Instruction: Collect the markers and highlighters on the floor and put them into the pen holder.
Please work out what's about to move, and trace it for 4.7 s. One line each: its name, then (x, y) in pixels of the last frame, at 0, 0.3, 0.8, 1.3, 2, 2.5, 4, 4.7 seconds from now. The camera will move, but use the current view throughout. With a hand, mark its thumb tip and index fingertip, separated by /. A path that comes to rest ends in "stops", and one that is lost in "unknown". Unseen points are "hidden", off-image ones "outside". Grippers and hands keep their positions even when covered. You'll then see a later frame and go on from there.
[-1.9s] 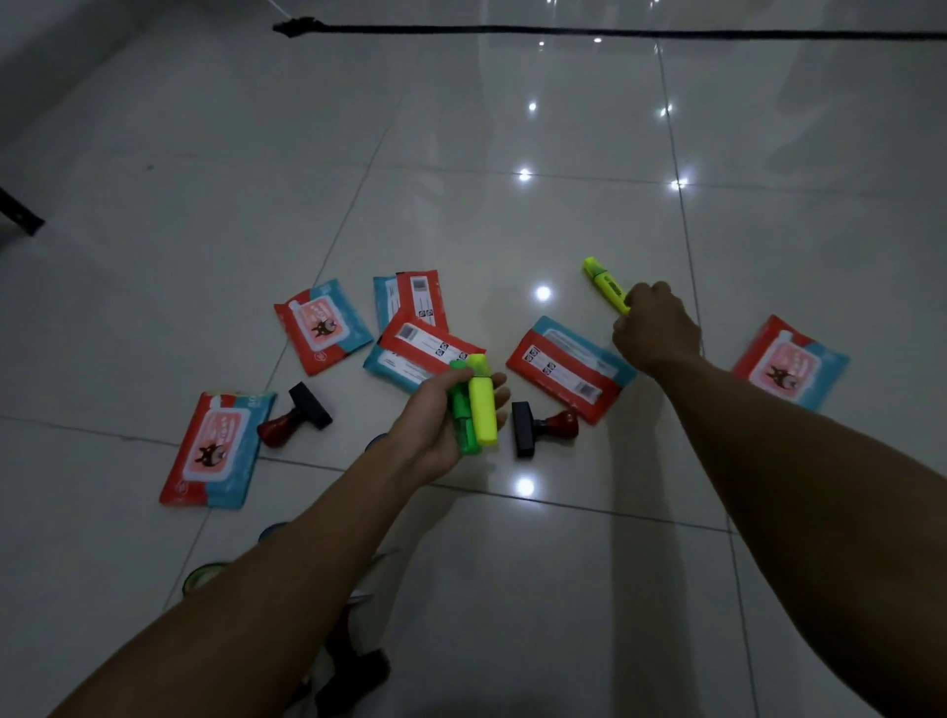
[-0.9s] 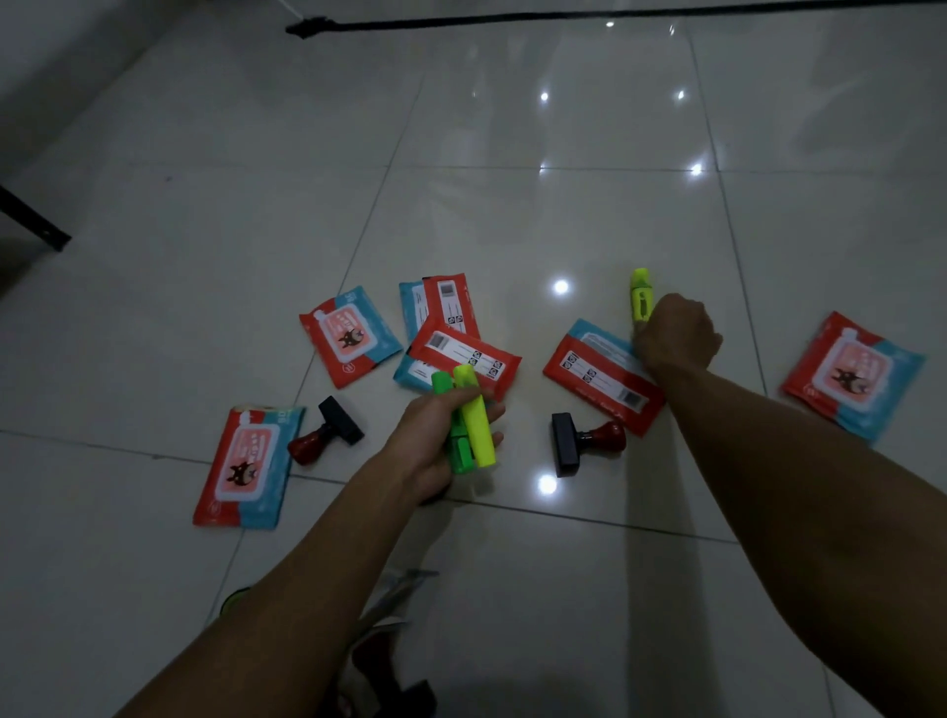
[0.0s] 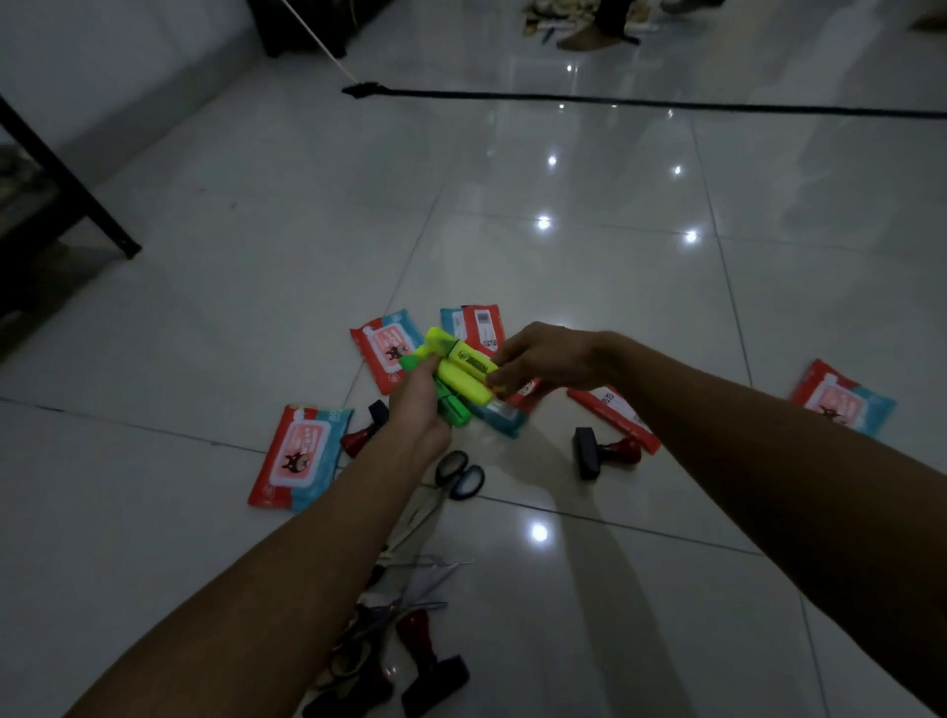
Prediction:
green highlighter: (444, 397) (399, 382) (336, 395) (216, 431) outside hidden hidden hidden
yellow highlighter: (459, 379) (413, 364) (353, 355) (310, 363) outside hidden hidden hidden
yellow highlighter: (463, 355) (413, 330) (343, 314) (292, 326) outside hidden hidden hidden
left hand: (441, 356)/(453, 357) (394, 339)/(405, 340) (318, 350)/(350, 358) (197, 399)/(229, 424) outside unknown
right hand: (491, 380)/(487, 382) (432, 365)/(427, 371) (368, 344)/(366, 363) (324, 347)/(325, 360) outside unknown

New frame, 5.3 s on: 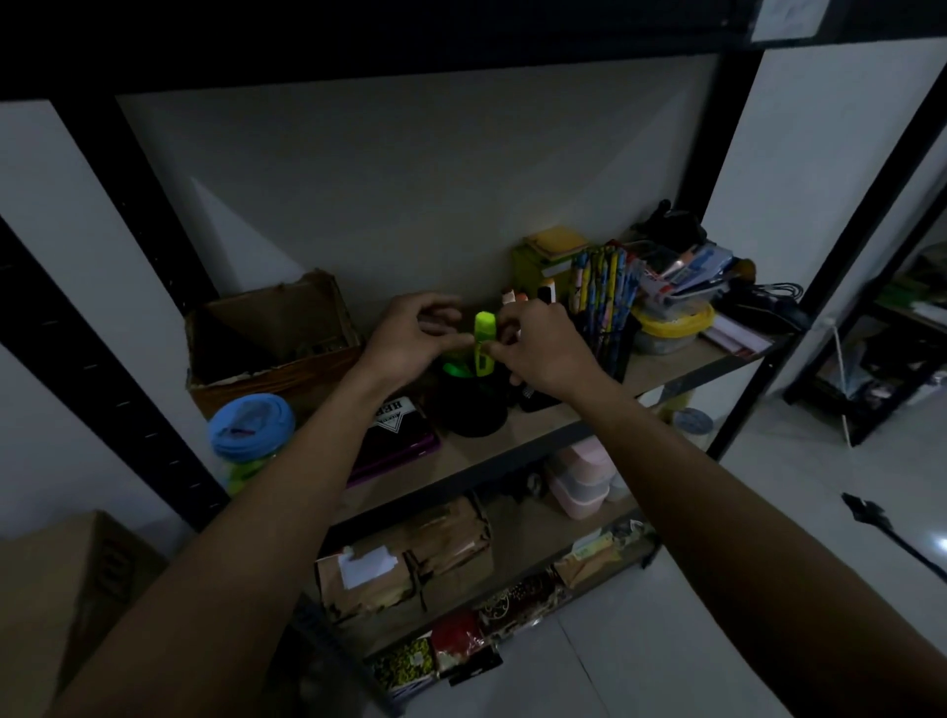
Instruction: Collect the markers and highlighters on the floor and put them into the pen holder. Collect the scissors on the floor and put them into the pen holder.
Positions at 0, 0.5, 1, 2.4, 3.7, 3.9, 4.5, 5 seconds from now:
yellow highlighter: (458, 340) (455, 361) (455, 361) hidden hidden hidden hidden hidden
left hand: (468, 344)/(460, 306) (444, 318)/(451, 309) (550, 463)/(558, 461) outside outside outside outside outside
right hand: (484, 343)/(495, 341) (523, 321)/(517, 321) (655, 456)/(644, 449) outside outside outside outside outside

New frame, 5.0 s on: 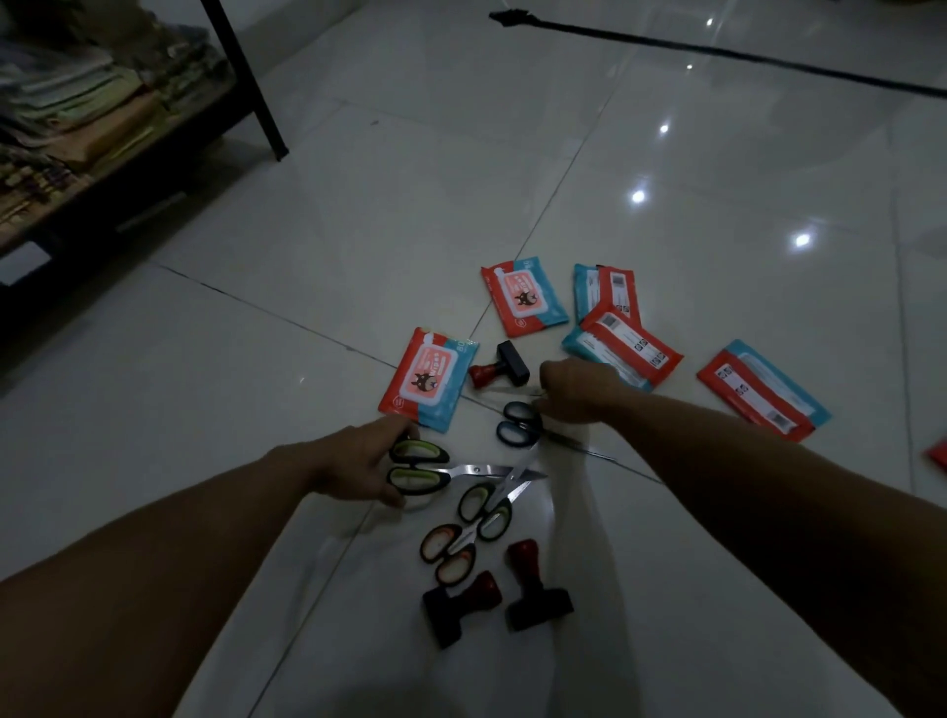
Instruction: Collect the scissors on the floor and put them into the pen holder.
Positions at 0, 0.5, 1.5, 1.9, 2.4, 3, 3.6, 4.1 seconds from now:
blue and black scissors: (524, 391) (547, 405) (568, 408) (567, 413) (570, 410) (513, 397) (516, 403) (542, 358)
large green and black scissors: (448, 469) (438, 449) (516, 462) (529, 455) (500, 461) (493, 503) (450, 494) (439, 491)
small green and black scissors: (497, 494) (497, 494) (536, 490) (547, 479) (512, 480) hidden hidden hidden
orange and black scissors: (462, 542) (462, 542) (462, 542) (462, 542) (462, 542) (477, 524) (439, 516) hidden
left hand: (408, 504)/(418, 443) (394, 473)/(422, 395) (513, 519)/(486, 449) (521, 511)/(508, 438) (471, 504)/(467, 465) (487, 576)/(461, 502) (425, 527)/(414, 492) (448, 512)/(442, 519)
right hand: (532, 400)/(546, 383) (567, 411)/(569, 403) (586, 420)/(593, 419) (583, 425)/(586, 420) (591, 421)/(593, 414) (533, 432)/(536, 401) (542, 454)/(519, 395) (540, 398)/(524, 379)

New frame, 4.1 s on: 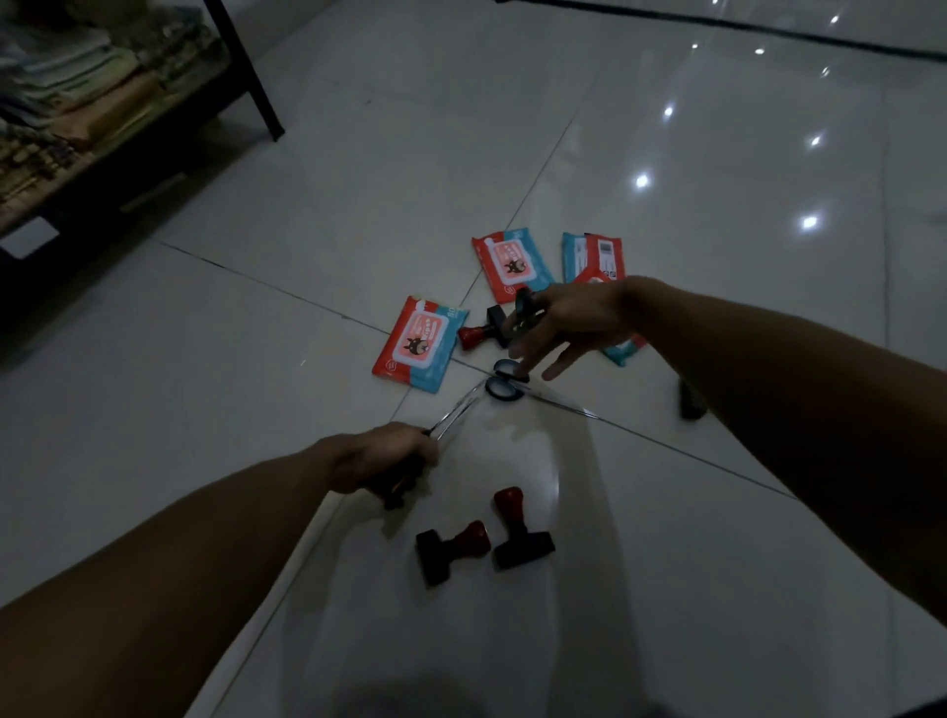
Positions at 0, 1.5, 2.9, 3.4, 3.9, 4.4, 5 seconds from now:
blue and black scissors: (522, 311) hidden (432, 366) (469, 395) (487, 392) (495, 421) (496, 414)
blue and black scissors: (530, 389) (505, 384) (447, 381) (479, 409) (497, 406) (501, 438) (509, 444)
large green and black scissors: (428, 441) (413, 421) (407, 370) (443, 387) (447, 389) (460, 410) (450, 413)
orange and black scissors: hidden (418, 437) (416, 378) (453, 400) (456, 405) (474, 428) (468, 439)
left hand: (436, 460)/(432, 468) (436, 416)/(432, 421) (433, 349)/(454, 367) (475, 384)/(478, 378) (477, 399)/(476, 380) (484, 407)/(483, 416) (460, 431)/(468, 433)
right hand: (521, 349)/(507, 334) (499, 404)/(502, 365) (447, 359)/(430, 327) (462, 356)/(459, 369) (474, 359)/(472, 360) (488, 389)/(493, 395) (492, 407)/(496, 410)

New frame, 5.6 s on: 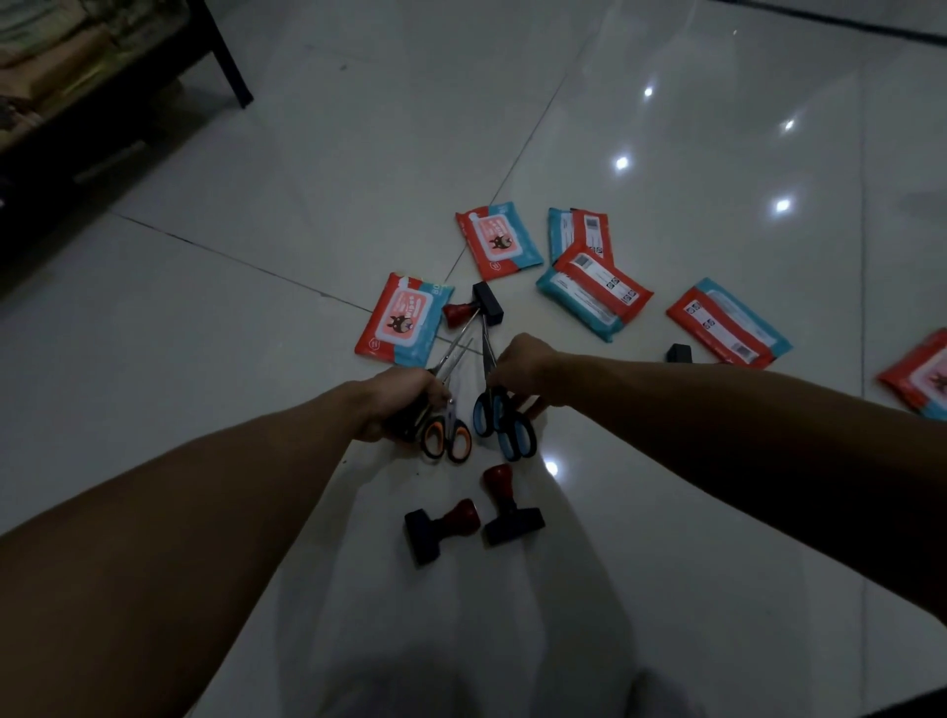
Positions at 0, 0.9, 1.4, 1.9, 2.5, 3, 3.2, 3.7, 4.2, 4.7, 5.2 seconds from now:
blue and black scissors: (490, 389) (494, 395) (490, 394) (493, 372) (478, 326) (461, 193) outside hidden hidden hidden hidden
blue and black scissors: (509, 417) (519, 417) (520, 413) (521, 395) (523, 342) (500, 233) (485, 46) hidden hidden hidden hidden
large green and black scissors: (426, 388) (427, 394) (419, 389) (425, 379) (409, 344) (356, 252) (185, 72) hidden hidden hidden hidden
left hand: (441, 406)/(447, 400) (438, 407)/(442, 400) (432, 406)/(443, 398) (436, 385)/(446, 379) (435, 348)/(428, 342) (380, 233)/(376, 243) outside unknown
right hand: (491, 381)/(496, 381) (491, 386)/(499, 382) (490, 381)/(499, 378) (490, 365)/(496, 359) (476, 320)/(483, 316) (472, 186)/(475, 197) outside unknown

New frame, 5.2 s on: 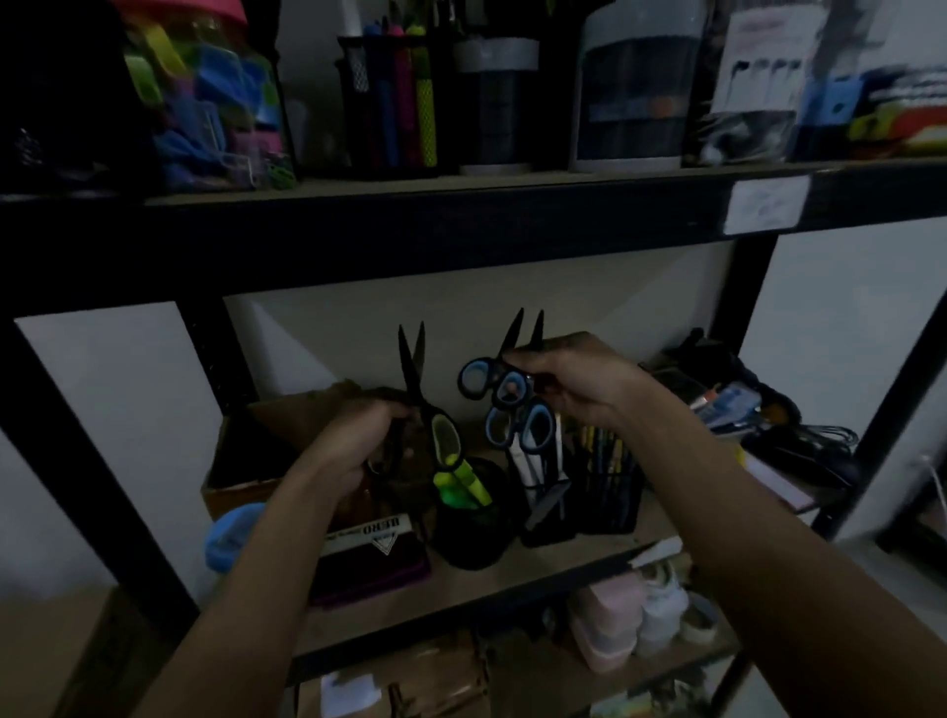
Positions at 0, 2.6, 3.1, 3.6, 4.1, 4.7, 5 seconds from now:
large green and black scissors: (417, 409) (404, 424) (404, 432) (404, 441) (404, 441) (404, 441) hidden
left hand: (404, 413)/(419, 420) (407, 422)/(392, 411) unknown
right hand: (503, 358)/(505, 363) (419, 419)/(439, 408) (422, 388)/(426, 388) (437, 391)/(445, 394) (531, 371)/(523, 380) outside outside

